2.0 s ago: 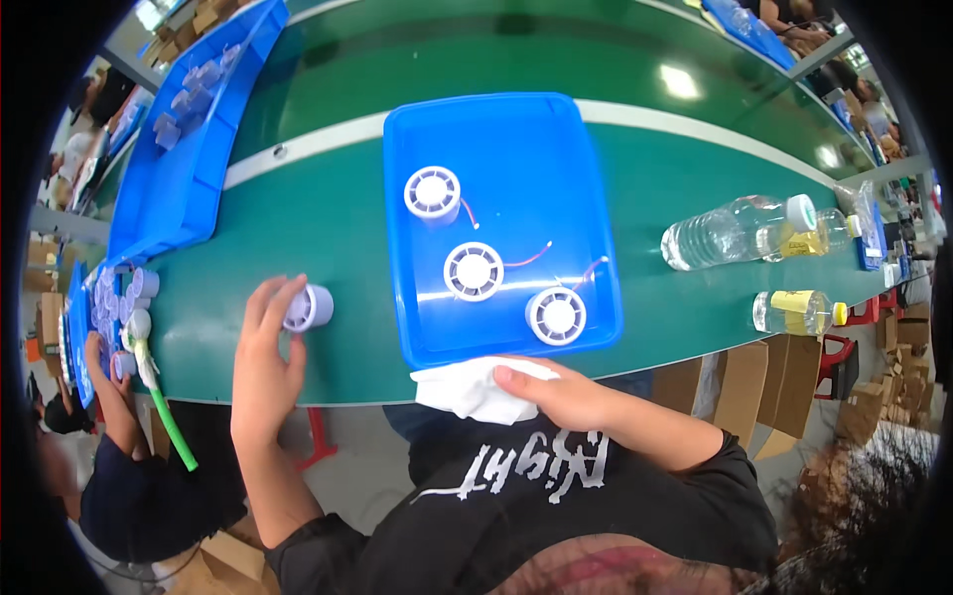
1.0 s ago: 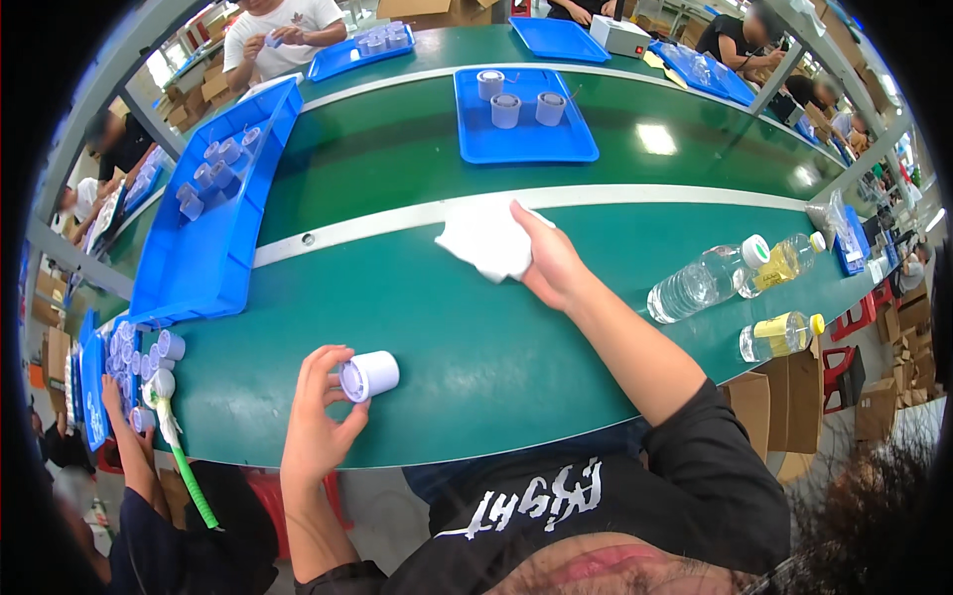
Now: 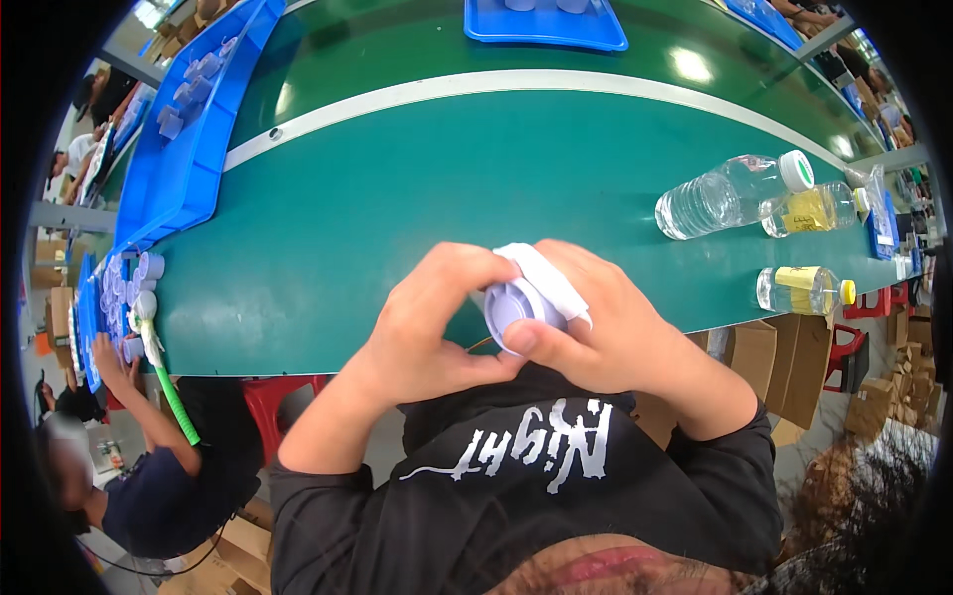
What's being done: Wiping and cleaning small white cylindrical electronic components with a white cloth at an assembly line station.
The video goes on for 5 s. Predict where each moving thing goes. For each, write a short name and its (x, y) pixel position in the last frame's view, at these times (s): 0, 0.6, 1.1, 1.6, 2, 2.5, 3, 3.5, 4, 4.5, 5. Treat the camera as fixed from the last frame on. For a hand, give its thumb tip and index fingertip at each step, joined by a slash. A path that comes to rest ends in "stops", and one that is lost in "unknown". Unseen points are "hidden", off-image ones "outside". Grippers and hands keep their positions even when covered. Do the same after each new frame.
white cloth: (546, 278) (596, 380) (631, 268) (602, 299) (625, 265) (615, 263) (611, 261) (599, 276) (540, 202) (660, 197) (580, 205)
white cylindrical component with wires: (521, 312) (525, 286) (548, 237) (553, 274) (569, 261) (565, 259) (561, 253) (558, 267) (551, 244) (543, 222) (544, 249)
left hand: (515, 329)/(510, 257) (498, 331)/(491, 222) (540, 282)/(511, 190) (531, 306)/(537, 226) (547, 318)/(529, 202) (536, 312)/(519, 201) (534, 311)/(519, 196) (504, 287)/(545, 229) (526, 287)/(510, 189) (519, 270)/(486, 179) (528, 295)/(507, 196)
right hand: (504, 339)/(509, 276) (631, 292)/(560, 302) (701, 252)/(589, 233) (624, 257)/(584, 275) (614, 296)/(615, 286) (606, 284)/(607, 282) (608, 276)/(605, 277) (617, 211)/(572, 227) (561, 298)/(564, 222) (722, 214)/(670, 171) (596, 256)/(582, 192)

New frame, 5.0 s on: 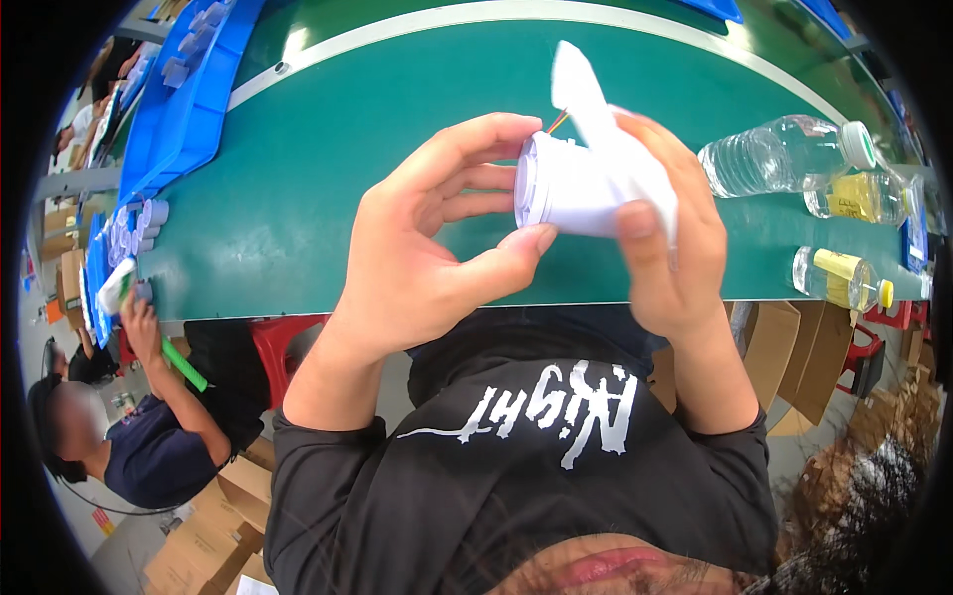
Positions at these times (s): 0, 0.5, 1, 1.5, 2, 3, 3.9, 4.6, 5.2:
white cloth: (614, 141) (684, 171) (659, 191) (665, 153) (685, 186) (666, 229) (649, 220) (655, 220) (666, 219)
white cylindrical component with wires: (569, 187) (589, 170) (583, 182) (610, 182) (655, 123) hidden outside outside outside
left hand: (546, 238)/(528, 125) (535, 225)/(528, 105) (550, 230)/(524, 122) (553, 228)/(530, 123) (554, 192)/(531, 56) (655, 76)/outside outside (566, 2)/outside outside
right hand: (629, 201)/(616, 128) (742, 209)/(688, 145) (692, 211)/(637, 174) (672, 242)/(649, 142) (730, 203)/(687, 168) (679, 260)/(671, 242) (651, 248)/(652, 226) (661, 241)/(660, 228) (673, 238)/(671, 230)

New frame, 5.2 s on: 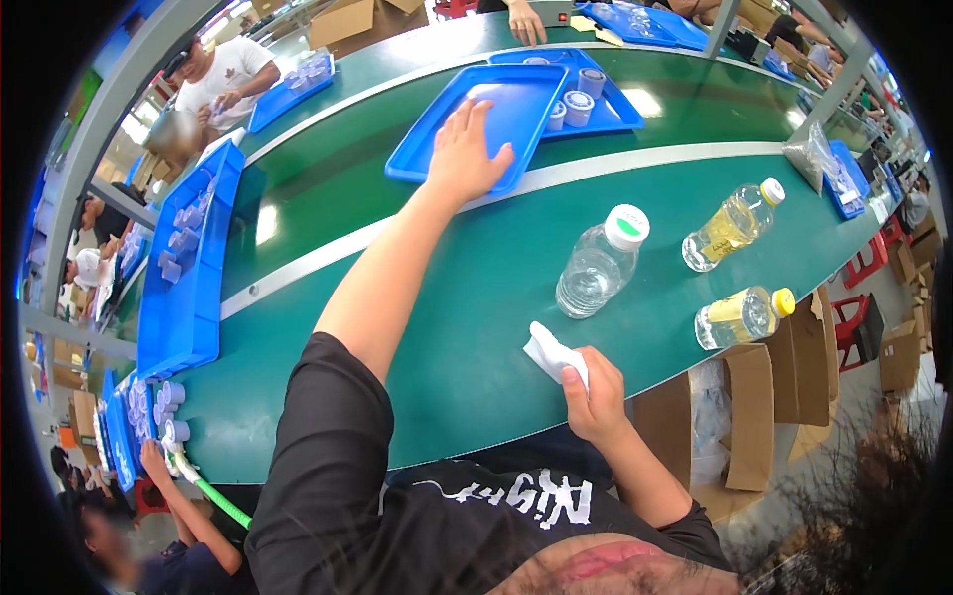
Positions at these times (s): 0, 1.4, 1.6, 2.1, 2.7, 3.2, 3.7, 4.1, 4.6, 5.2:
white cloth: (554, 354) (510, 469) (507, 493) (501, 427) (437, 428) (483, 385) (420, 400) (460, 429) (469, 518) (530, 407)
blue plastic tray: (476, 126) (452, 342) stops
white cylindrical component with wires: hidden (167, 469) (167, 469) (168, 441) (169, 423) (289, 418) (388, 423) (442, 452) (471, 461) (424, 408)
left hand: (504, 145)/(487, 102) (487, 479)/(490, 454) (472, 506)/(482, 479) (189, 403)/(166, 397) (166, 432)/(153, 407) (293, 437)/(275, 389) (434, 432)/(417, 368) (440, 463)/(446, 425) (439, 478)/(443, 415) (465, 418)/(437, 345)
right hand: (563, 367)/(564, 360) (538, 440)/(542, 416) (562, 462)/(515, 429) (511, 419)/(501, 395) (474, 395)/(442, 389) (522, 363)/(494, 350) (424, 448)/(421, 380) (428, 474)/(437, 416) (521, 386)/(453, 433) (556, 400)/(508, 385)

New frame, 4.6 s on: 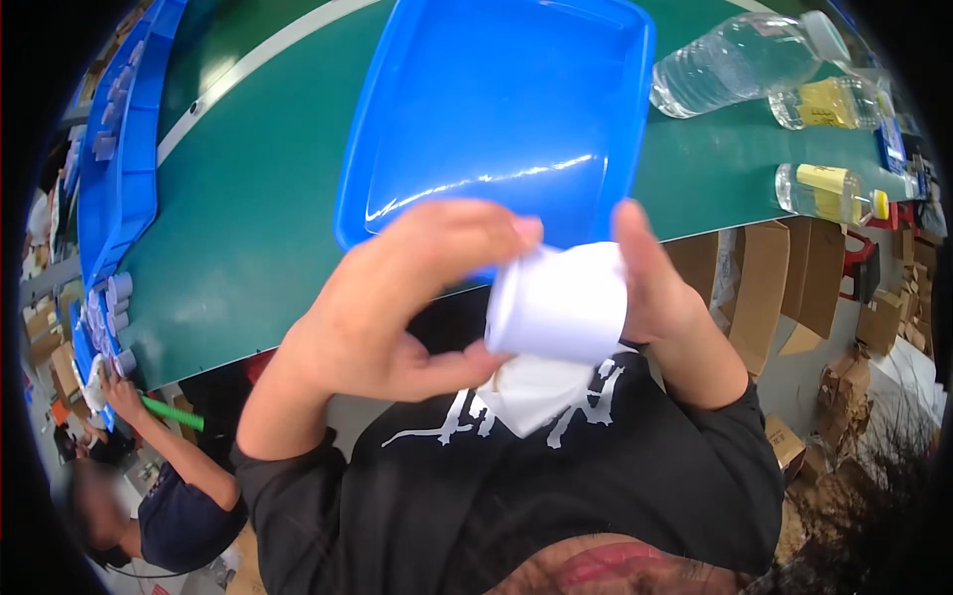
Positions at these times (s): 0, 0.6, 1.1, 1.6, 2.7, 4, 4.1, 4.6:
white cloth: (536, 390) (675, 224) (633, 231) (647, 235) (638, 233) (669, 154) (658, 150) (642, 145)
white cylindrical component with wires: (557, 302) (548, 194) (554, 214) (577, 225) (574, 215) (460, 138) (466, 147) (440, 128)
left hand: (491, 329)/(523, 222) (545, 231)/(506, 109) (540, 253)/(507, 135) (547, 280)/(509, 134) (528, 265)/(501, 127) (485, 162)/(460, 102) (503, 160)/(470, 96) (133, 318)/(116, 322)
right hand: (628, 192)/(502, 256) (742, 220)/(625, 184) (625, 239)/(606, 213) (638, 229)/(619, 218) (613, 247)/(613, 215) (725, 167)/(689, 135) (719, 156)/(684, 126) (695, 142)/(664, 113)

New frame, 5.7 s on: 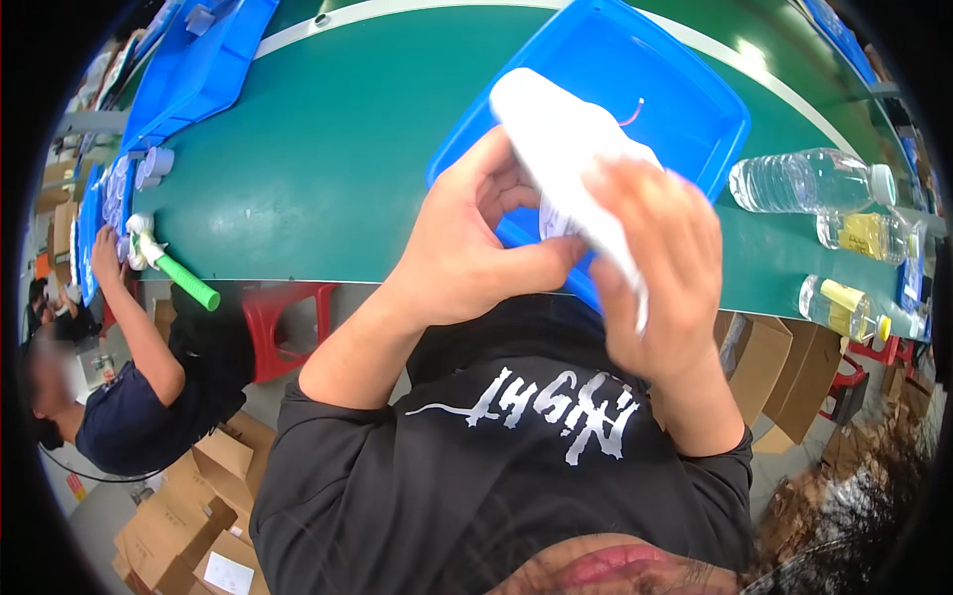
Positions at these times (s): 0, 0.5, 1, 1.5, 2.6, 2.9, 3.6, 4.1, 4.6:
white cloth: (569, 156) (669, 299) (590, 453) (730, 284) (691, 269) (653, 301) (683, 261) (659, 270) (651, 182)
white cylindrical component with wires: (558, 217) (606, 324) (630, 379) (684, 239) (655, 254) (627, 252) (637, 239) (618, 223) (604, 223)
left hand: (576, 250)/(570, 151) (578, 330)/(654, 287) (563, 391)/(655, 313) (647, 269)/(641, 159) (616, 309)/(622, 163) (576, 296)/(635, 213) (595, 277)/(608, 162) (587, 256)/(611, 175) (594, 263)/(589, 159)
right hand: (588, 249)/(596, 180) (668, 322)/(603, 247) (723, 349)/(602, 323) (791, 310)/(711, 235) (659, 300)/(673, 275) (680, 244)/(646, 258) (663, 269)/(658, 260) (678, 213)/(634, 218) (626, 271)/(643, 211)

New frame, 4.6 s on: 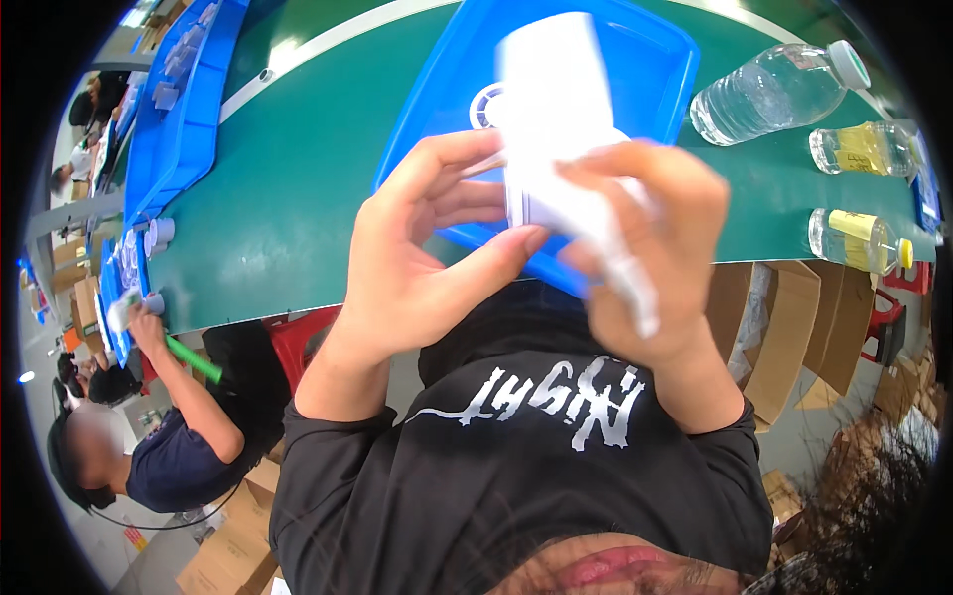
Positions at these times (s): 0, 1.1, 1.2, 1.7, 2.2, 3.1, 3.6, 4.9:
white cloth: (566, 141) (677, 179) (675, 176) (679, 170) (681, 173) (655, 251) (658, 250) (591, 412)
white cylindrical component with wires: (543, 196) (583, 167) (585, 165) (558, 197) stops
white cylindrical component with wires: (152, 305) (152, 305) (152, 305) (152, 305) (206, 276) (589, 179) (641, 196) (642, 357)
left hand: (531, 240)/(503, 137) (537, 203)/(510, 144) (529, 204)/(540, 137) (540, 216)/(547, 143) (183, 261)/(167, 241) (581, 246)/(573, 155) (568, 250)/(561, 138) (575, 349)/(636, 323)
right hand: (564, 241)/(565, 174) (701, 191)/(667, 158) (699, 189)/(665, 157) (717, 190)/(690, 164) (721, 194)/(693, 165) (631, 235)/(623, 248) (647, 219)/(625, 214) (629, 244)/(560, 327)

